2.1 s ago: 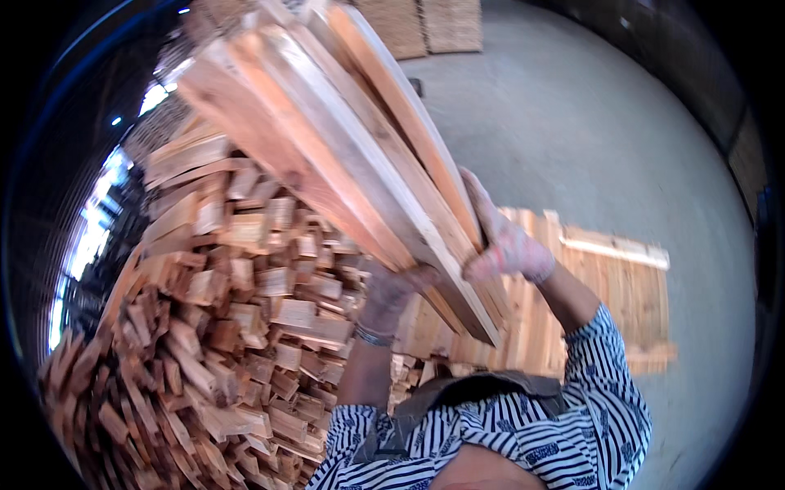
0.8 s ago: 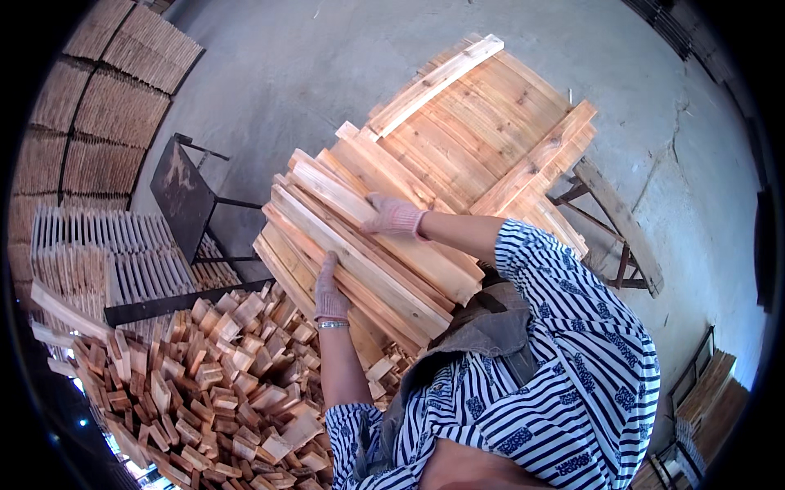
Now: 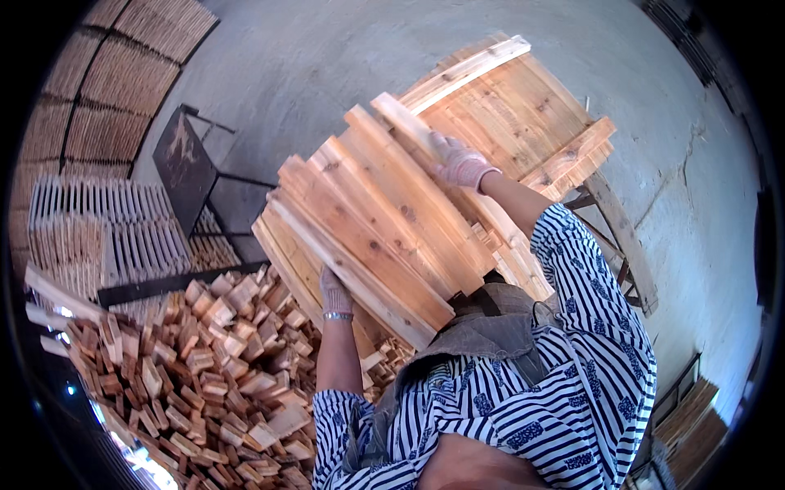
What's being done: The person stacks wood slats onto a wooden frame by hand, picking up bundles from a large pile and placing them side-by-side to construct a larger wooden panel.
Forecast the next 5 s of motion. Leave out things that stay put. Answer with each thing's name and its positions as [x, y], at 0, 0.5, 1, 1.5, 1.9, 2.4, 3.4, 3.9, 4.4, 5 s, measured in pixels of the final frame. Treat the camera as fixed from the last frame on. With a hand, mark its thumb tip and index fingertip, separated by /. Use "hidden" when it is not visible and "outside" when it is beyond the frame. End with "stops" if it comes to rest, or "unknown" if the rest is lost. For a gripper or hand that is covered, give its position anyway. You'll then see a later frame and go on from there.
large bundle of wood slats: [383, 227] [386, 222] [400, 225] [412, 210] [415, 206] [400, 215] [402, 201] [428, 177] [448, 165] [450, 162]
left hand: [328, 257]/[336, 252] [308, 260]/[328, 241] [365, 235]/[373, 227] [376, 229]/[337, 234] [376, 225]/[335, 234] [378, 225]/[330, 230] [372, 230]/[329, 234] [399, 172]/[397, 160] [416, 245]/[377, 226] [423, 237]/[385, 220]
right hand: [426, 173]/[435, 137] [345, 254]/[359, 210] [377, 234]/[389, 203] [475, 159]/[482, 120] [453, 151]/[442, 141] [411, 186]/[428, 162] [459, 147]/[464, 118] [432, 195]/[432, 177] [487, 139]/[499, 127] [506, 117]/[505, 96]

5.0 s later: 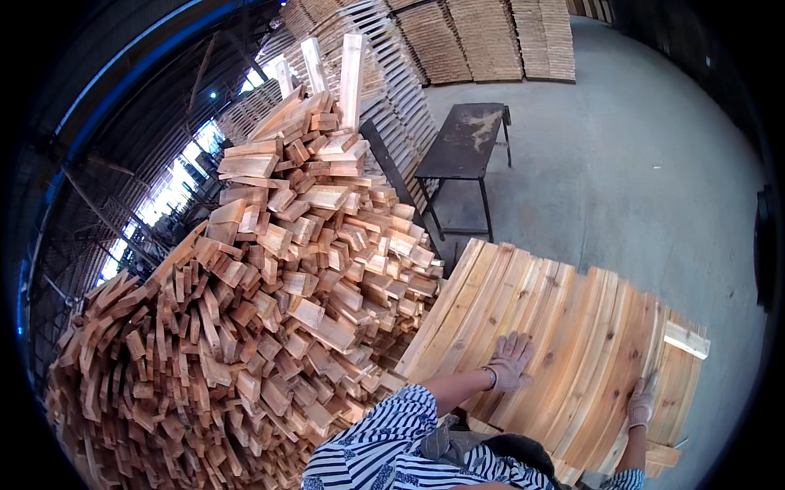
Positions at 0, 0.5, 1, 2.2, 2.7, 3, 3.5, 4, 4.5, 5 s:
small bundle of wood slats: [292, 116] [292, 116] [299, 109] [314, 120] [315, 125] [330, 151] [320, 148] [409, 236] [509, 262] [560, 302]
left hand: [529, 378]/[528, 342] [453, 211]/[469, 190] [258, 130]/[250, 131] [300, 105]/[307, 96] [304, 108]/[318, 95] [332, 139]/[344, 116] [326, 137]/[291, 146] [436, 245]/[449, 236] [501, 323]/[503, 281] [519, 277]/[534, 257]
right hand: [646, 381]/[662, 369] [501, 262]/[506, 239] [310, 97]/[343, 97] [288, 105]/[318, 101] [301, 112]/[325, 117] [340, 101]/[350, 121] [301, 119]/[315, 132] [430, 243]/[458, 204] [502, 334]/[537, 259] [519, 351]/[564, 290]

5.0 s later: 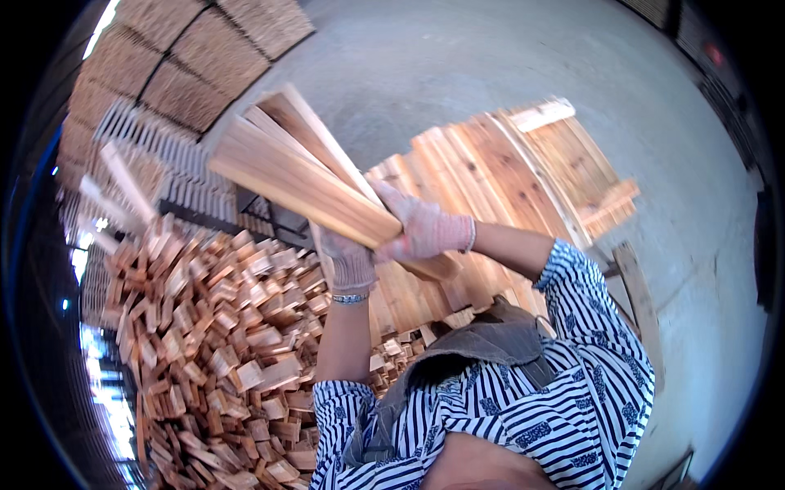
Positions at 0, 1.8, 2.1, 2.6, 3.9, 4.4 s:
small bundle of wood slats: [337, 190] [576, 135] [533, 181] stops
bundle of wood slats: hidden hidden [124, 284] [124, 284] [134, 283] [155, 282]
left hand: [318, 205]/[326, 181] [432, 252]/[404, 237] [415, 261]/[390, 245] [107, 339]/[104, 341] [114, 330]/[104, 315] [126, 336]/[124, 304]
right hand: [377, 253]/[367, 179] [568, 132]/[569, 109] [526, 175]/[526, 157] [109, 278]/[116, 242] [117, 296]/[136, 286] [123, 291]/[142, 279]

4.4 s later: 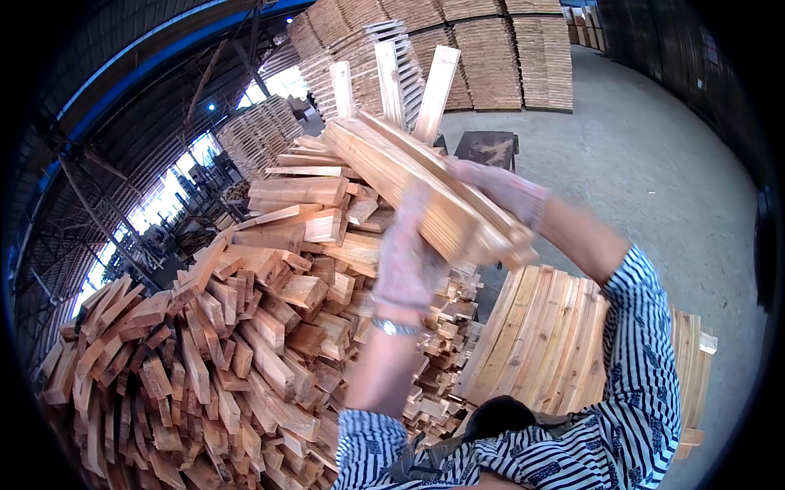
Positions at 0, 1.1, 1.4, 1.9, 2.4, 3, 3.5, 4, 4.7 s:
bundle of wood slats: [423, 190] [575, 290] [618, 324] [633, 379] [692, 392] [692, 392] [688, 380] [706, 388] [715, 392]
left hand: [428, 206]/[430, 174] [591, 357]/[586, 329] [624, 332]/[624, 325] [615, 358]/[610, 359] [616, 363]/[604, 362] [619, 361]/[609, 362] [674, 365]/[668, 346] [623, 397]/[609, 357] [627, 401]/[614, 360]
right hand: [454, 167]/[441, 177] [588, 354]/[607, 316] [642, 338]/[651, 328] [660, 393]/[671, 383] [704, 382]/[706, 381] [705, 388]/[713, 382] [700, 380]/[694, 374] [704, 387]/[710, 386] [725, 386]/[724, 388]

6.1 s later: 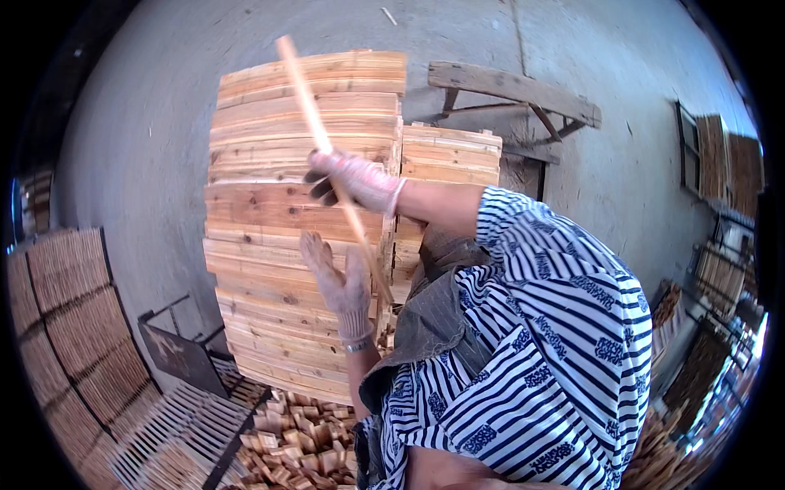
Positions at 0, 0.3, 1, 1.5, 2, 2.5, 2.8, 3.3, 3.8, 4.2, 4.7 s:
single thin wood slat: [334, 171] [427, 139] [381, 141] [391, 169] [389, 206] [388, 229] [345, 252] [409, 341] [395, 323] [392, 322] [376, 404]
left hand: [349, 255]/[305, 236] [353, 298]/[334, 283] [361, 283]/[345, 267] [358, 292]/[343, 279] [364, 330]/[352, 322] [390, 342]/[378, 334] [388, 341]/[364, 331] [393, 357]/[395, 337] [380, 344]/[370, 322] [380, 343]/[371, 320] [381, 400]/[361, 388]
right hand: [317, 160]/[315, 170] [411, 113]/[407, 122] [383, 107]/[390, 117] [386, 124]/[397, 131] [384, 164]/[390, 175] [382, 181]/[392, 190] [346, 266]/[336, 252] [378, 320]/[363, 315] [367, 270]/[360, 266] [345, 296]/[337, 290] outside

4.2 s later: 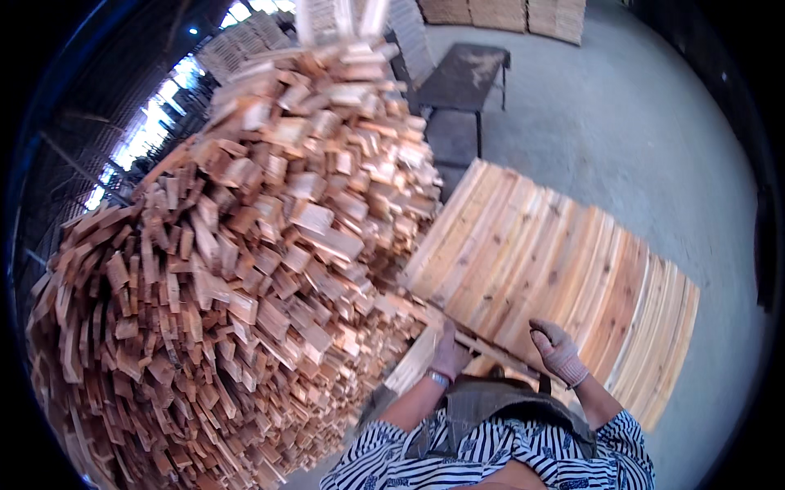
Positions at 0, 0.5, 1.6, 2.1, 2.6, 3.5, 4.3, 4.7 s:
single thin wood slat: [460, 339] [418, 309] [349, 204] [417, 171] [472, 171] [577, 187] [565, 231] [607, 238]
bunch of orange wood slats: hidden [294, 65] [308, 79] [445, 176] [513, 138] [550, 268] [502, 300] [520, 305]
bunch of pale wood slats: hidden [307, 51] [303, 58] [478, 161] [554, 128] [646, 288] [622, 356] [622, 356]
left hand: [447, 320]/[468, 319] [431, 323]/[439, 300] [340, 204]/[378, 185] [454, 199]/[468, 184] [523, 231]/[524, 194] [521, 282]/[530, 244] [512, 330]/[522, 300] [514, 333]/[527, 299]
right hand: [537, 334]/[535, 322] [334, 138]/[332, 78] [411, 81]/[388, 36] [534, 339]/[534, 273] [544, 210]/[564, 146] [628, 305]/[646, 301] [560, 236]/[572, 230] [606, 245]/[611, 230]

